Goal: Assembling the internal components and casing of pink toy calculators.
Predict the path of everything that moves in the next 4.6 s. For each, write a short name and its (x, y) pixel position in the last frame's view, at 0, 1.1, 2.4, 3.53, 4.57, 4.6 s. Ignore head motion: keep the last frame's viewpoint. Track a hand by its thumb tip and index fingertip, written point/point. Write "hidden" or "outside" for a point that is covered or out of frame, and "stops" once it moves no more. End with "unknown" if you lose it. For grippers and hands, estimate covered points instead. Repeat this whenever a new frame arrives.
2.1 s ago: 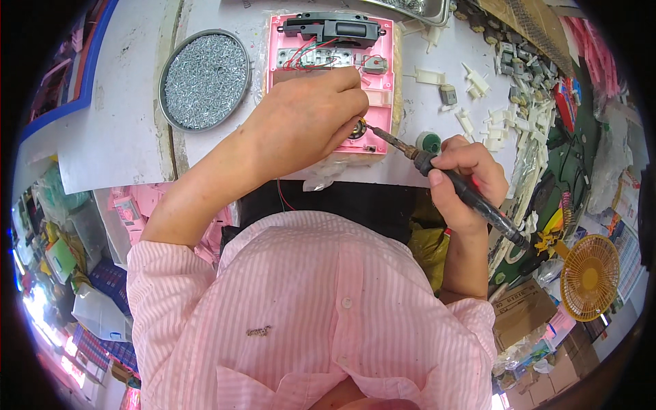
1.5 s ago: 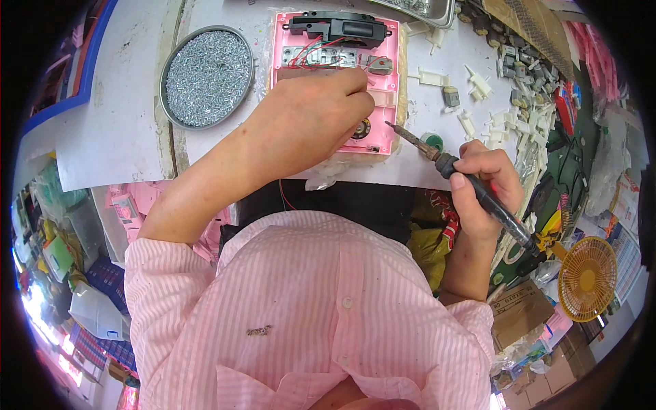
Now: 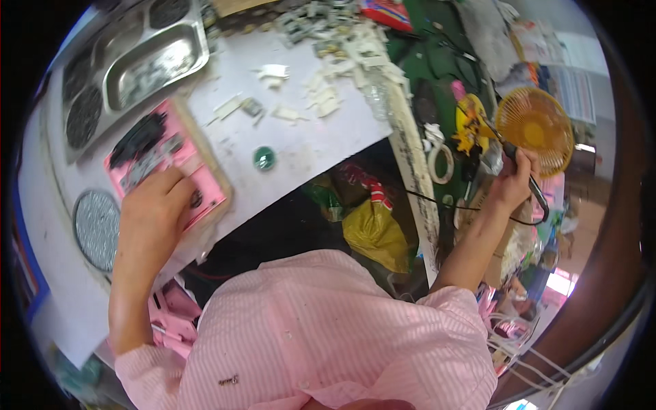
black soldering iron: (511, 154) (461, 120) stops
pink calculator body with electronics: (167, 164) (167, 164) (170, 168) (167, 178) hidden hidden
left hand: (185, 200)/(188, 191) (195, 207)/(189, 186) (178, 190)/(169, 156) (177, 212)/(177, 147) (160, 217)/(126, 190) (160, 219)/(129, 194)
right hand: (520, 149)/(522, 150) (214, 203)/(206, 174) (214, 151)/(212, 143) unknown

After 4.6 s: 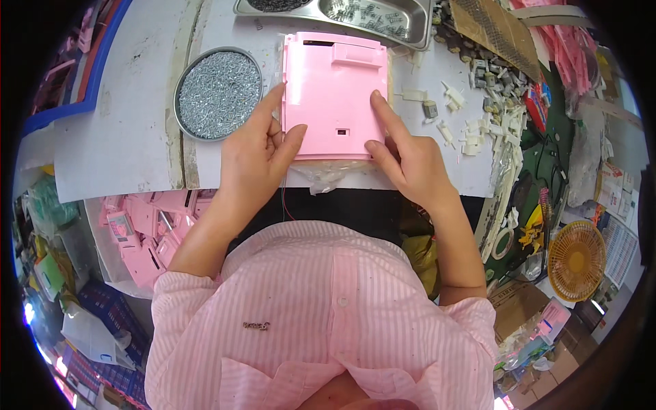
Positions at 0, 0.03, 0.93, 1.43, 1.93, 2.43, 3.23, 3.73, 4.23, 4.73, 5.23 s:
gray electric screwdriver: hidden hidden outside (523, 133) (497, 133) (515, 171) (485, 197) (522, 194) (506, 98) (502, 94) (541, 131)
left hand: (298, 129)/(283, 82) (296, 131)/(282, 87) (222, 76)/(211, 84) (322, 134)/(324, 129) (340, 147)/(325, 142) (359, 169)/(344, 159) (359, 154)/(345, 149) (368, 161)/(374, 155) (238, 94)/(231, 91) (231, 78)/(220, 86) (338, 135)/(338, 131)

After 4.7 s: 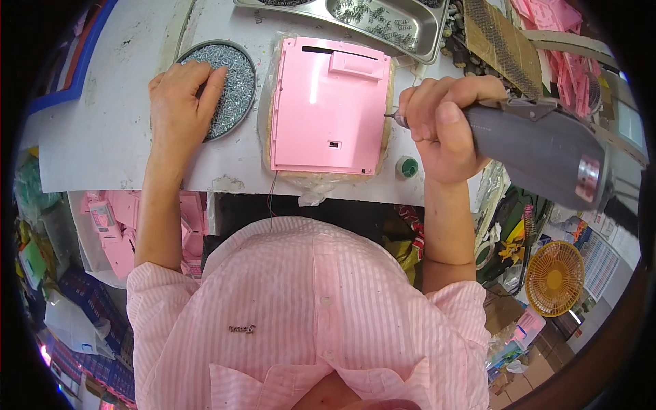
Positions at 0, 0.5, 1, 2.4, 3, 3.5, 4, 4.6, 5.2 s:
gray electric screwdriver: (512, 138) (550, 214) (530, 230) (545, 64) outside outside stops
left hand: (223, 74)/(211, 81) (332, 150)/(333, 147) (345, 161)/(347, 153) (342, 113)/(344, 104) (300, 99)/(293, 87) (227, 83)/(216, 88) (246, 85)/(235, 81) (279, 90)/(271, 80) (284, 88)/(278, 77)
right hand: (441, 107)/(452, 94) (546, 232)/(558, 167) (503, 254)/(505, 178) (496, 37)/(487, 23) (392, 13)/outside outside outside outside outside

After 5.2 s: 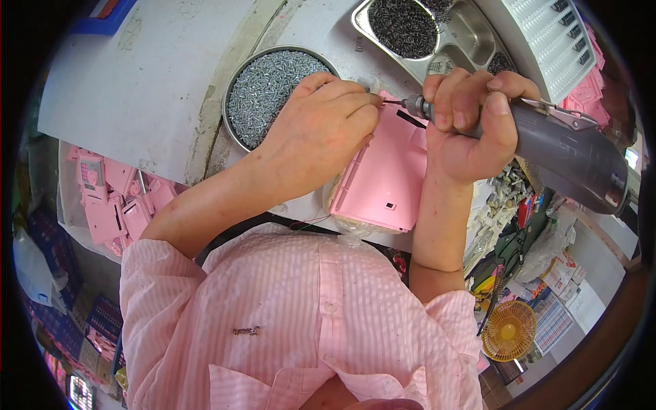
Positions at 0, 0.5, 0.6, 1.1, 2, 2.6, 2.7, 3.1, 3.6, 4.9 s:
gray electric screwdriver: (533, 138) (544, 153) (556, 182) (553, 250) (548, 282) (556, 174) (546, 139) (524, 128) (541, 241) (510, 297)
left hand: (365, 136)/(367, 125) (360, 127)/(356, 117) (365, 125)/(359, 116) (372, 142)/(359, 140) (361, 160)/(350, 165) (362, 169)/(360, 164) (358, 172)/(359, 166) (359, 163)/(360, 155) (364, 146)/(368, 140) (333, 154)/(321, 147)
right hand: (491, 95)/(500, 81) (517, 120)/(525, 94) (538, 153)/(544, 117) (547, 257)/(559, 221) (538, 301)/(556, 264) (518, 126)/(530, 107) (493, 90)/(508, 81) (447, 81)/(463, 69) (527, 231)/(535, 190) (484, 292)/(494, 239)

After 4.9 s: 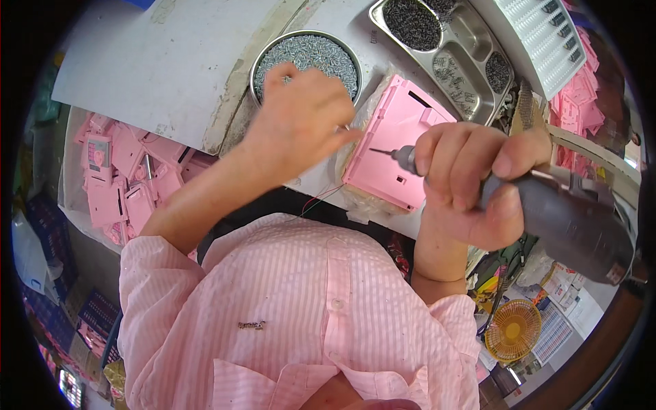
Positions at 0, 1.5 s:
pink calculator back cover: (398, 143) (414, 143)
gray electric screwdriver: (533, 205) (557, 311)
left hand: (349, 128)/(340, 118) (425, 106)/(433, 76)
right hand: (509, 198)/(506, 156) (565, 353)/(588, 319)

